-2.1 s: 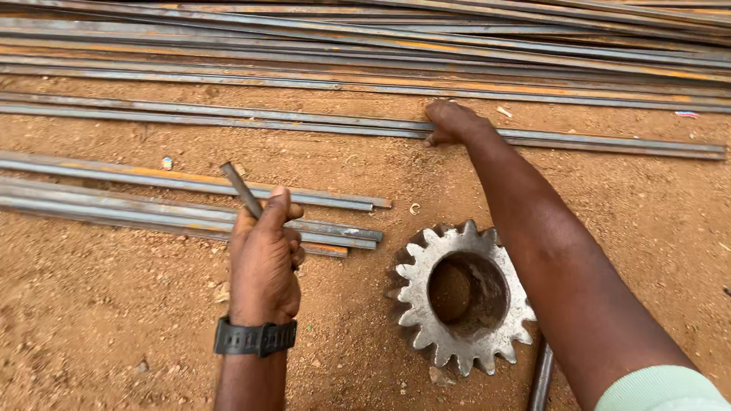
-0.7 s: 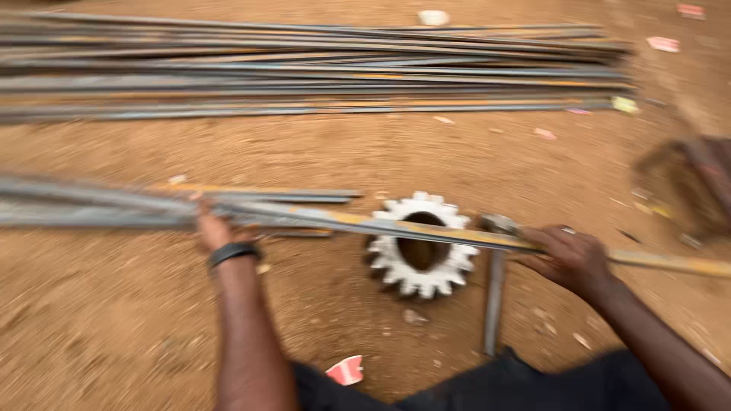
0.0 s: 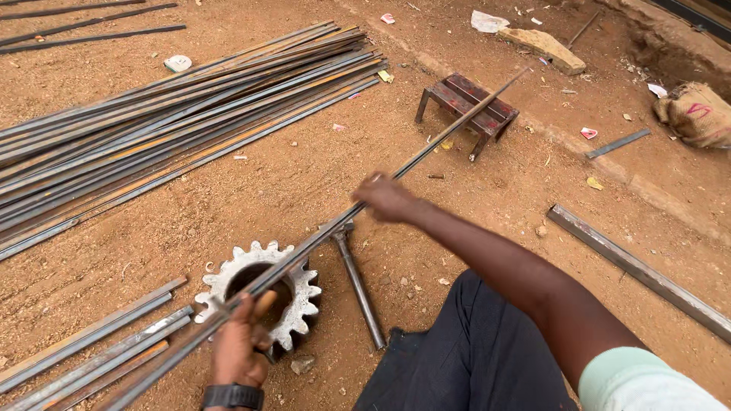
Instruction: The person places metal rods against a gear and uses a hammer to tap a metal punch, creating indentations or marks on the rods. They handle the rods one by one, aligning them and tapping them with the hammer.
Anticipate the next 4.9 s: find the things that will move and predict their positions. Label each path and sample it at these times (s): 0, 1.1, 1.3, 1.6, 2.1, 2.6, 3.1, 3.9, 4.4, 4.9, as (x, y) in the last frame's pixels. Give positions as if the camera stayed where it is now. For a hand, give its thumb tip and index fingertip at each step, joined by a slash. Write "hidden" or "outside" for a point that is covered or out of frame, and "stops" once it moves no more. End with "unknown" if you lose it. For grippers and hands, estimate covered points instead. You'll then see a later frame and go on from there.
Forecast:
pair of long square metal rods: (331, 228) (292, 297) (287, 297) (285, 300) (356, 223) (340, 243) (323, 264) (328, 258) (328, 247) (338, 235)
dark metal punch: (249, 314) (83, 387) (89, 383) (79, 386) (60, 396) (93, 397) (68, 397) outside (151, 369) (103, 353)
left hand: (247, 293)/(251, 293) (126, 391)/(100, 401) (126, 388)/(98, 404) (119, 390)/(91, 407) (99, 392)/outside (120, 399)/outside (104, 398)/outside (137, 410)/outside (174, 367)/(175, 384) (126, 354)/(130, 354)
right hand: (377, 205)/(362, 206) (358, 234)/(358, 237) (360, 211)/(354, 211) (332, 271)/(292, 256) (318, 261)/(294, 257) (366, 210)/(355, 198) (362, 241)/(358, 237) (353, 245)/(352, 242) (364, 220)/(361, 205) (359, 240)/(367, 210)

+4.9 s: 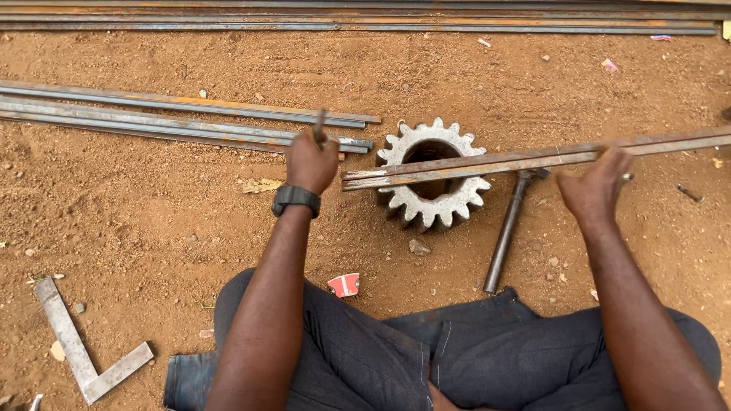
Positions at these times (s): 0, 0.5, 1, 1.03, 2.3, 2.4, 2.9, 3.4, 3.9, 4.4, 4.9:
pair of long square metal rods: (537, 159) (555, 165) (564, 162) (563, 162) (564, 154) stops
dark metal punch: (319, 129) (333, 130) (372, 130) (373, 131) (378, 131) (377, 130) (384, 130) (408, 149) (401, 142) (382, 129) (384, 132)
metal-handled hammer: (509, 223) (515, 224) (537, 275) (536, 276) (496, 268) (496, 268) (492, 272) (554, 195) (491, 219) (481, 271) (481, 269)
left hand: (331, 140)/(331, 143) (346, 133)/(340, 130) (387, 144)/(377, 130) (388, 145)/(378, 132) (393, 145)/(380, 137) (393, 146)/(381, 137) (396, 149)/(385, 138) (404, 161)/(405, 146) (395, 159)/(394, 144) (392, 151)/(385, 129) (397, 153)/(388, 136)
right hand: (555, 178)/(589, 152) (506, 219)/(514, 221) (529, 253)/(523, 264) (528, 258)/(521, 269) (474, 276)/(481, 281) (473, 276)/(480, 280) (475, 275)/(481, 283) (552, 229)/(539, 230) (482, 216)/(491, 239) (471, 263)/(477, 279) (468, 263)/(476, 279)

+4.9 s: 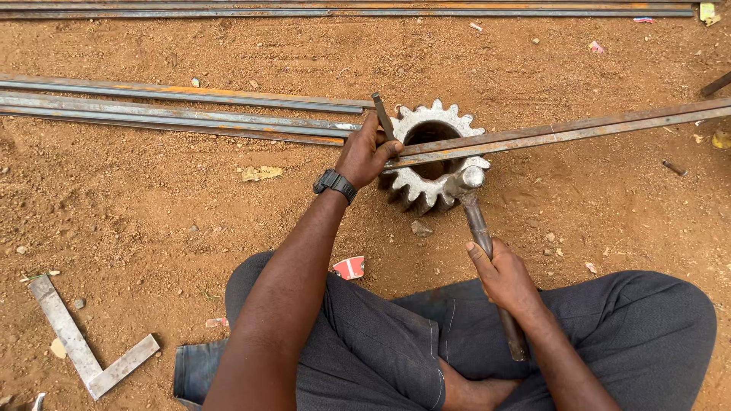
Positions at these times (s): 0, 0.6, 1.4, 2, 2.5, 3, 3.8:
pair of long square metal rods: (557, 132) (557, 132) (557, 132) (557, 132) (582, 122) (600, 125) (567, 124)
dark metal punch: (384, 120) (382, 120) (408, 149) (358, 97) (385, 141) (317, 163) (291, 167)
metal-handled hammer: (484, 249) (484, 250) (667, 196) (511, 242) (494, 239) (488, 240) (487, 244)
left hand: (397, 140)/(388, 124) (397, 143)/(389, 124) (404, 160)/(401, 151) (376, 117)/(370, 107) (369, 173)/(371, 142) (319, 185)/(316, 159) (280, 186)/(286, 167)
right hand: (470, 246)/(478, 262) (472, 248)/(478, 265) (620, 204)/(586, 194) (495, 236)/(500, 257) (480, 238)/(487, 253) (474, 238)/(479, 253) (476, 240)/(477, 258)

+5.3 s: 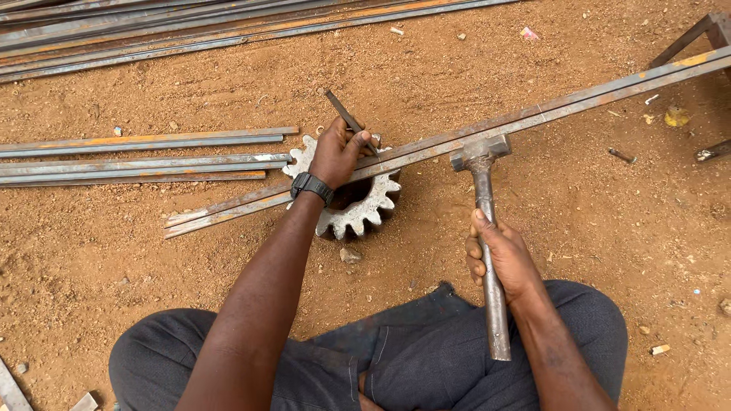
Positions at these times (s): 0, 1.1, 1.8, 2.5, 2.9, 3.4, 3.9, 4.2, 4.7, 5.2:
pair of long square metal rods: (457, 139) (457, 139) (457, 139) (457, 139) (457, 139) (457, 139) (457, 139) (457, 139) (457, 139) (473, 133)
dark metal punch: (351, 121) (369, 125) (385, 139) (364, 118) (368, 122) (378, 124) (389, 139) (388, 134) (327, 115) (345, 138)
metal-handled hammer: (488, 234) (470, 236) (438, 175) (429, 261) (430, 258) (430, 260) (511, 202) (430, 197) (471, 263) (474, 258)
left hand: (365, 132)/(364, 131) (378, 141)/(369, 138) (382, 149)/(377, 144) (378, 139)/(375, 138) (381, 141)/(374, 140) (386, 145)/(378, 130) (390, 154)/(382, 143) (391, 150)/(384, 138) (337, 146)/(331, 139) (348, 177)/(333, 162)
right hand: (478, 214)/(473, 233) (454, 225)/(451, 237) (417, 197)/(437, 216) (419, 253)/(423, 275) (418, 250)/(423, 273) (419, 254)/(422, 275) (477, 254)/(469, 259) (418, 184)/(431, 207) (463, 235)/(461, 246) (464, 236)/(460, 234)

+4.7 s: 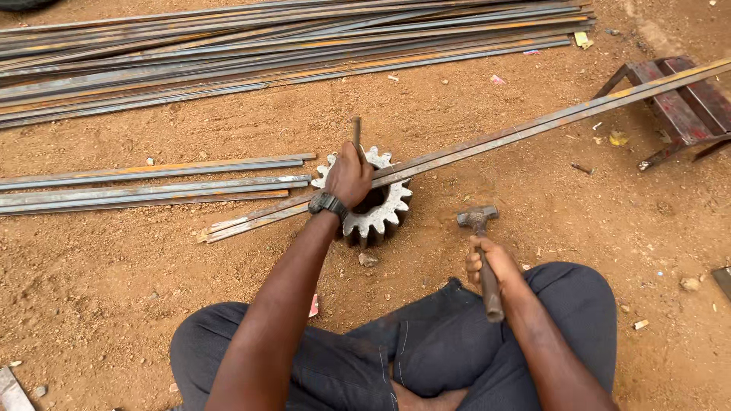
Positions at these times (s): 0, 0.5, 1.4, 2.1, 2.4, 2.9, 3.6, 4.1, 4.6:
pair of long square metal rods: (468, 148) (485, 148) (413, 171) (403, 166) stops
dark metal punch: (356, 137) (371, 157) (231, 194) (227, 179) (363, 136) (375, 136) (388, 139) (385, 136) (403, 150)
metal-handled hammer: (484, 260) (485, 257) (480, 260) (483, 258) (487, 259) (487, 260) (485, 261) (487, 258) (496, 201)
left hand: (364, 163)/(359, 157) (373, 190)/(360, 177) (244, 231)/(222, 213) (263, 209)/(250, 188) (378, 150)/(374, 147) (388, 150)/(385, 148) (395, 157)/(387, 150) (396, 155)/(388, 147) (401, 159)/(395, 158)
right hand: (475, 236)/(474, 246) (475, 238)/(471, 238) (469, 241)/(472, 244) (475, 237)/(478, 242) (476, 235)/(479, 239) (478, 235)/(476, 237) (477, 236)/(474, 241) (473, 244)/(474, 253) (484, 221)/(488, 231)

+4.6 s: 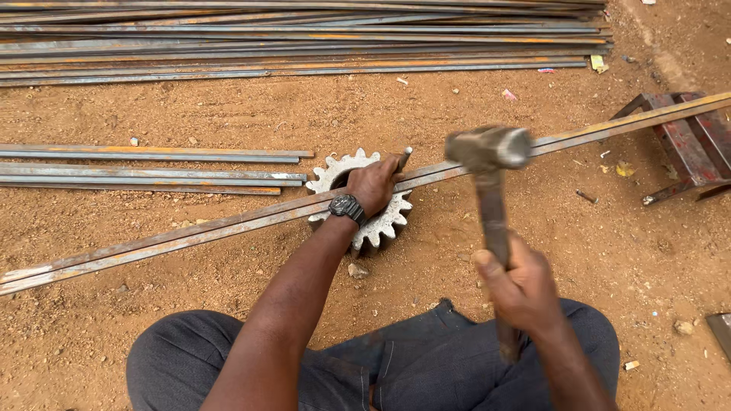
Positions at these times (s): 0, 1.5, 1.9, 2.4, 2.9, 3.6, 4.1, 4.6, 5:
pair of long square metal rods: (400, 182) (400, 182) (400, 182) (400, 182) (400, 182) (400, 182) (382, 188) (382, 187) (358, 184)
dark metal punch: (403, 161) (395, 153) (404, 165) (399, 155) (404, 161) (395, 161) (287, 162) (275, 180) (135, 200)
metal-handled hammer: (497, 234) (468, 281) (515, 229) (553, 233) (536, 232) (479, 237) (462, 280) (466, 275) (457, 274)
left hand: (400, 170)/(393, 168) (402, 175)/(396, 166) (405, 179)/(398, 171) (405, 175)/(399, 170) (405, 178)/(399, 174) (398, 178)/(394, 172) (286, 201)/(282, 176) (260, 222)/(261, 202) (135, 242)/(125, 223)
right hand: (482, 254)/(485, 264) (456, 268)/(456, 284) (499, 251)/(492, 264) (530, 270)/(516, 280) (518, 260)/(507, 277) (469, 232)/(469, 248) (454, 262)/(453, 268) (456, 261)/(453, 267) (448, 263)/(445, 267)

